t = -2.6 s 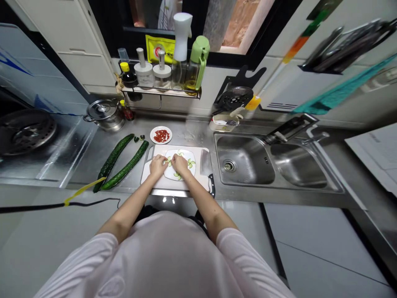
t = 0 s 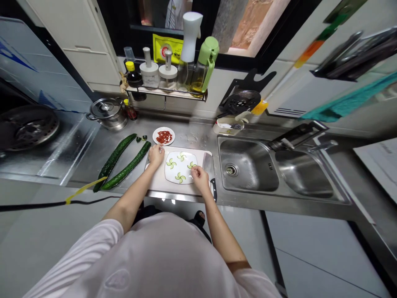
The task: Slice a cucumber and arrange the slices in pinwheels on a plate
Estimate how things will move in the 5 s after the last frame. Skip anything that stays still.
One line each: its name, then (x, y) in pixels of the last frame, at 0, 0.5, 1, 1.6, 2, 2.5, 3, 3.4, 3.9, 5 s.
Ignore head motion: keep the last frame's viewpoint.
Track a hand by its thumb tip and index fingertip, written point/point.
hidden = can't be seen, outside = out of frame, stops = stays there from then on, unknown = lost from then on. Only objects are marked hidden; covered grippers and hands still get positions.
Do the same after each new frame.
small red chili piece: hidden hidden hidden hidden (163, 137) (176, 144) (178, 145) (185, 155) stops
left hand: (162, 150)/(163, 147) (160, 143)/(160, 142) (162, 140)/(161, 140) (162, 141)/(161, 142) (165, 136)/(164, 138) (176, 142)/(175, 142) (177, 144)/(178, 145) (174, 151)/(174, 149) (178, 155)/(178, 152) (180, 155)/(179, 152)
right hand: (193, 170)/(192, 171) (193, 171)/(192, 172) (194, 172)/(192, 174) (192, 171)/(191, 172) (191, 166)/(189, 167) (181, 146)/(180, 146) (182, 146)/(180, 148) (186, 154)/(185, 156) stops

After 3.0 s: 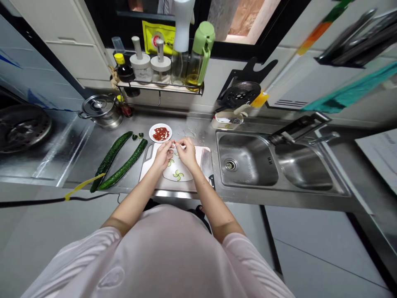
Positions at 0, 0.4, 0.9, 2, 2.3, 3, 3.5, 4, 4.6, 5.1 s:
small red chili piece: (174, 142) (182, 151) (180, 153) stops
left hand: (172, 141)/(174, 141) (171, 148)/(171, 146) (175, 152)/(176, 148) (177, 152)/(176, 149) (178, 152)/(176, 150) (177, 152)/(176, 150) (170, 153)/(169, 151) (156, 141)/(156, 139) (160, 138)/(163, 136) (160, 137)/(161, 137)
right hand: (178, 143)/(176, 145) (184, 151)/(183, 153) (182, 151)/(181, 154) (181, 152)/(181, 152) (182, 152)/(182, 153) (183, 151)/(182, 152) (186, 161)/(185, 162) (195, 169)/(194, 168) stops

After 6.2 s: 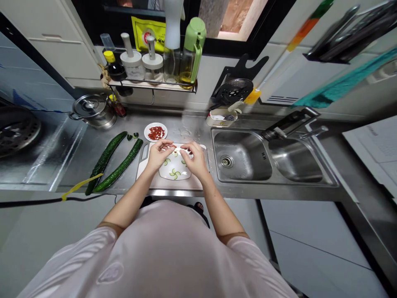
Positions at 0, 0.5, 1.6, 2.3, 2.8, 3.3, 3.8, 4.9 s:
small red chili piece: (175, 146) (179, 150) (186, 161) stops
left hand: (175, 148)/(172, 143) (179, 153)/(176, 147) (180, 163)/(184, 161) (180, 164)/(186, 162) (181, 165)/(186, 162) (182, 164)/(187, 162) (181, 164)/(186, 161) (172, 155)/(173, 152)
right hand: (182, 150)/(181, 150) (182, 151)/(181, 152) (189, 160)/(189, 160) (189, 160)/(188, 161) (189, 161)/(189, 161) (189, 160)/(189, 160) (190, 160)/(189, 159) (195, 162)/(195, 164)

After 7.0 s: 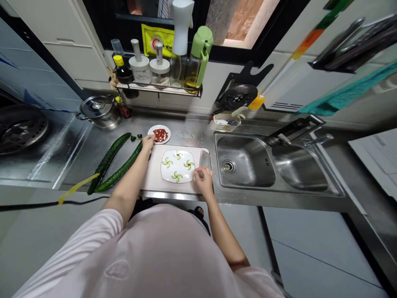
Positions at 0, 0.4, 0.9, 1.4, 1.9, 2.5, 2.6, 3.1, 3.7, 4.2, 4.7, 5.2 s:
small red chili piece: hidden (157, 136) (167, 144) (177, 156) (179, 158) (178, 175) stops
left hand: (154, 135)/(156, 136) (157, 134)/(157, 136) (169, 143)/(167, 145) (176, 153)/(175, 155) (172, 156)/(173, 156) (171, 171)/(171, 170) (172, 172)/(172, 171) (175, 175)/(174, 174) (174, 175)/(175, 174) (172, 174)/(175, 174) (175, 175)/(175, 172) (174, 173)/(175, 171)
right hand: (196, 172)/(195, 173) (194, 171)/(193, 172) (187, 161)/(186, 161) (180, 156)/(178, 155) (181, 160)/(180, 160) (179, 175)/(179, 175) (179, 176)/(179, 176) (179, 176)/(178, 176) (179, 175)/(179, 175) (179, 176)/(178, 176) (179, 175)/(179, 175) (181, 173)/(180, 174)

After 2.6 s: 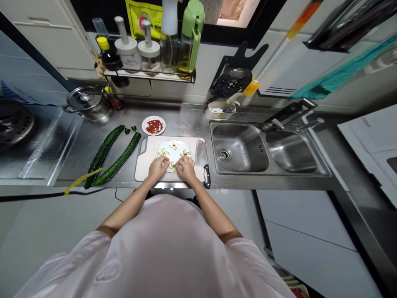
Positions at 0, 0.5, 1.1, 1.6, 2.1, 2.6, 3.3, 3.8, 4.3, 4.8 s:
left hand: (169, 162)/(169, 161) (171, 165)/(171, 164) (171, 165)/(172, 164) (169, 165)/(172, 164) (172, 165)/(172, 163) (170, 163)/(171, 161) (150, 135)/(151, 133) (150, 132)/(150, 132) stops
right hand: (176, 165)/(176, 165) (176, 166)/(175, 166) (176, 165)/(176, 165) (175, 165)/(175, 165) (176, 165)/(176, 165) (178, 163)/(177, 163) (186, 163)/(185, 164) stops

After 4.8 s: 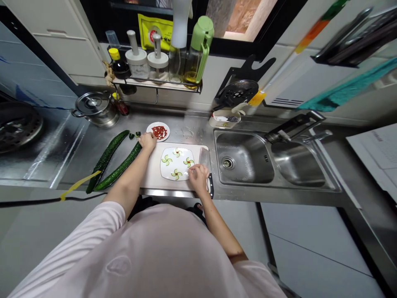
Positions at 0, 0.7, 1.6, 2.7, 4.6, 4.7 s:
small red chili piece: hidden (166, 146) (171, 151) (166, 160) stops
left hand: (154, 136)/(154, 137) (168, 147)/(167, 145) (169, 158)/(172, 150) (163, 159)/(161, 152) (155, 164)/(152, 158) (155, 166)/(152, 160)
right hand: (191, 171)/(190, 171) (184, 160)/(183, 161) (172, 158)/(171, 157) (169, 159)/(169, 161) (203, 163)/(201, 162) (205, 169)/(203, 168)

